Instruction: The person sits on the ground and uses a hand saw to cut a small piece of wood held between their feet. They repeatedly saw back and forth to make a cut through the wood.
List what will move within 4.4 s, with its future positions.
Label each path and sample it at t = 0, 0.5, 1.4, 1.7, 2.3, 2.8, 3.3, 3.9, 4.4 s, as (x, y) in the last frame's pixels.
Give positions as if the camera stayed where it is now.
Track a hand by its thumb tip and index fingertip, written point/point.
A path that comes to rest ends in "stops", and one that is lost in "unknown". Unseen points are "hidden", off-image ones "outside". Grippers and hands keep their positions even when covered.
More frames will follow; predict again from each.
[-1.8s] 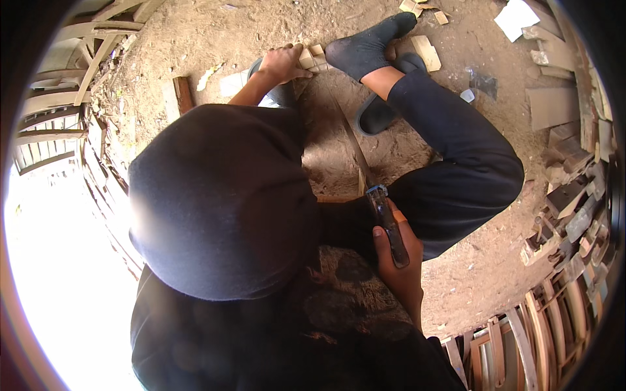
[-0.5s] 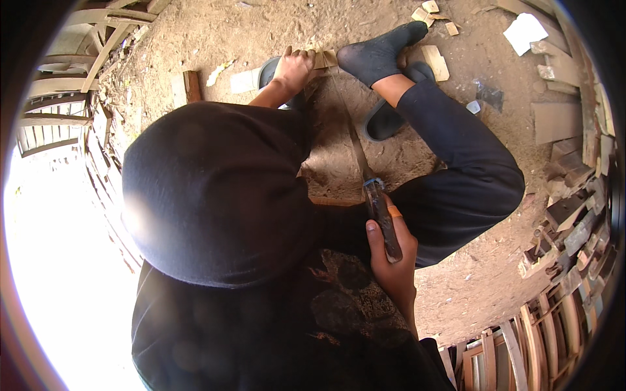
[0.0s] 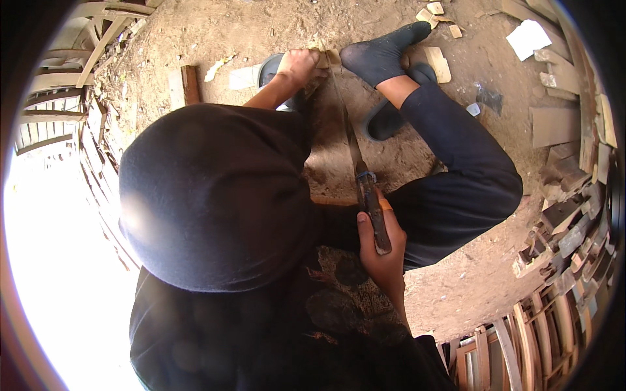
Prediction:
hand saw with dark handle: (359, 161) (360, 175) (343, 101) (338, 77) (332, 70) (338, 109) (331, 63) (329, 77) (336, 66)
right hand: (363, 217)/(376, 190) (363, 224)/(374, 199) (348, 147)/(354, 129) (341, 127)/(349, 110) (330, 105)/(340, 92) (335, 143)/(346, 124) (330, 104)/(340, 82) (331, 123)/(339, 100) (340, 112)/(346, 85)

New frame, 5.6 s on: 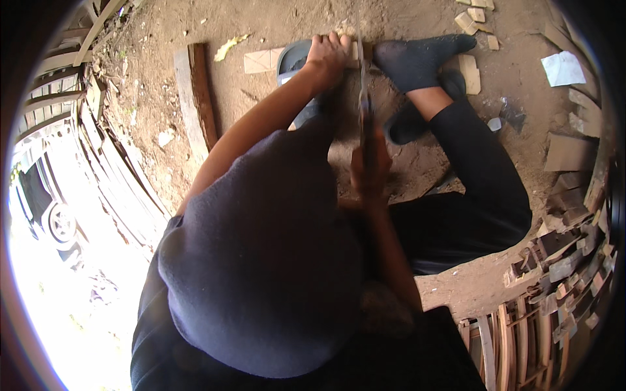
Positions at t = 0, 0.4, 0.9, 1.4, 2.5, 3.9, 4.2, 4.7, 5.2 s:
hand saw with dark handle: (364, 92) (365, 70) (358, 62) (362, 98) (361, 91) (365, 101) (364, 112) (360, 67) (360, 83)
right hand: (362, 139)/(370, 109) (366, 126)/(369, 100) (354, 115)/(360, 86) (357, 146)/(368, 116) (357, 145)/(366, 120) (356, 147)/(369, 120) (354, 153)/(368, 126) (355, 112)/(367, 86) (356, 128)/(369, 102)

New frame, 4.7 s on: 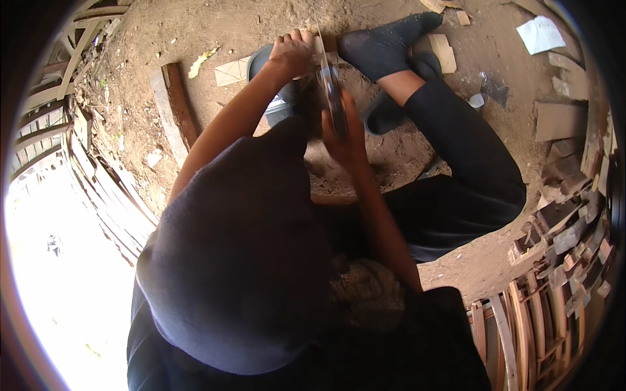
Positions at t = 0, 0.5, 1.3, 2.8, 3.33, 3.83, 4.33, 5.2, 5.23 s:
hand saw with dark handle: (325, 64) (327, 79) (331, 107) (387, 117) (394, 109) (399, 96) (393, 89) stops
left hand: (308, 60)/(303, 38) (306, 63)/(301, 39) (308, 62)/(298, 37) (319, 57)/(311, 37) (319, 59)/(306, 39) stops
right hand: (327, 109)/(335, 81) (330, 124)/(339, 96) (334, 149)/(344, 121) (392, 183)/(401, 159) (411, 188)/(414, 162) (437, 147)/(422, 154) (431, 139)/(418, 149) (429, 143)/(418, 155) (429, 143)/(418, 155)

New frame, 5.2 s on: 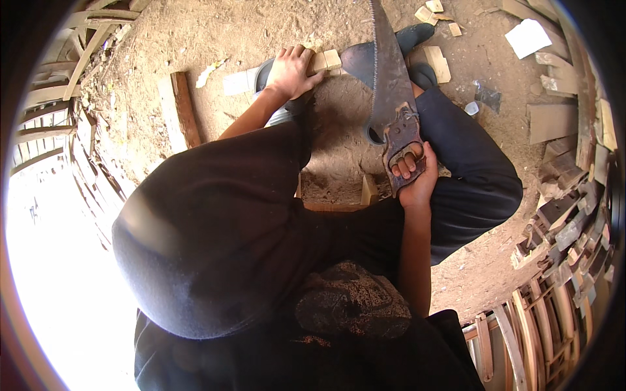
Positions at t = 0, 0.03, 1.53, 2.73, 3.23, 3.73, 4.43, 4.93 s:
hand saw with dark handle: (393, 98) (393, 98) (394, 95) (405, 105) (377, 132) (367, 147) (372, 179) (371, 176)
left hand: (323, 72)/(309, 54) (323, 72)/(309, 54) (324, 68)/(310, 47) (320, 70)/(313, 48) (321, 71)/(315, 51) (327, 66)/(308, 50) (326, 68)/(309, 52) (314, 64)/(307, 50)
right hand: (429, 143)/(419, 155) (429, 143)/(419, 155) (429, 138)/(419, 150) (443, 152)/(427, 158) (403, 206)/(401, 189) (383, 212)/(394, 186) (382, 238)/(397, 202) (379, 240)/(391, 204)

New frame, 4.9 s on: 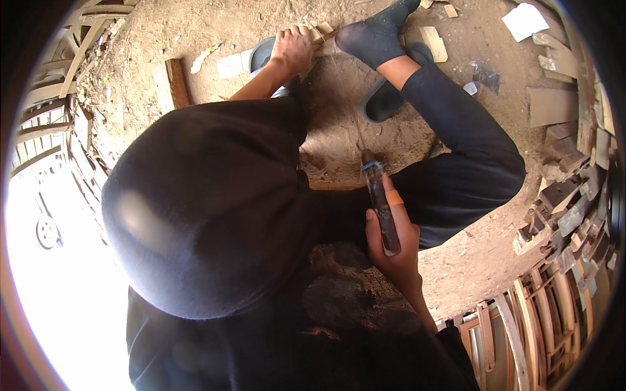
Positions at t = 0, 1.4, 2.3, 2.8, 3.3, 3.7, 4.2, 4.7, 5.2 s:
hand saw with dark handle: (366, 153) (357, 127) (369, 156) (349, 127) (350, 116) (348, 103) (352, 129) (343, 96) (339, 89)
left hand: (307, 49)/(300, 35) (313, 50)/(302, 38) (309, 53)/(299, 37) (311, 60)/(306, 43) (316, 53)/(304, 39) (317, 51)/(302, 39) (314, 57)/(299, 42) (315, 54)/(303, 39) (319, 57)/(306, 45)
right hand: (377, 221)/(388, 182) (369, 192)/(378, 158) (370, 204)/(384, 169) (357, 182)/(369, 151) (356, 171)/(369, 142) (360, 163)/(368, 136) (355, 169)/(364, 144) (348, 146)/(357, 120) (348, 134)/(355, 111)

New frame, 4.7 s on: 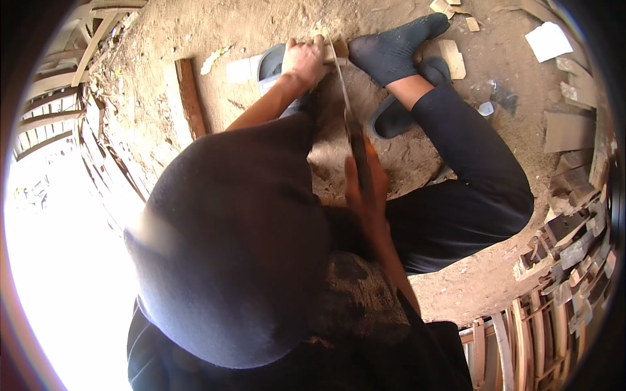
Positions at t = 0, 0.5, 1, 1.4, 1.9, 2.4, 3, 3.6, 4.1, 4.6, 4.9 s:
hand saw with dark handle: (349, 113) (346, 104) (352, 120) (349, 110) (363, 143) (374, 197) (367, 165) (357, 164) (357, 188) (363, 182) (362, 187)
right hand: (350, 165)/(362, 138) (352, 152)/(361, 128) (351, 163)/(362, 139) (352, 161)/(362, 138) (361, 194)/(371, 170) (373, 241)/(390, 214) (367, 220)/(381, 193) (360, 222)/(374, 191) (356, 245)/(373, 214) (364, 237)/(380, 206) (364, 238)/(382, 209)

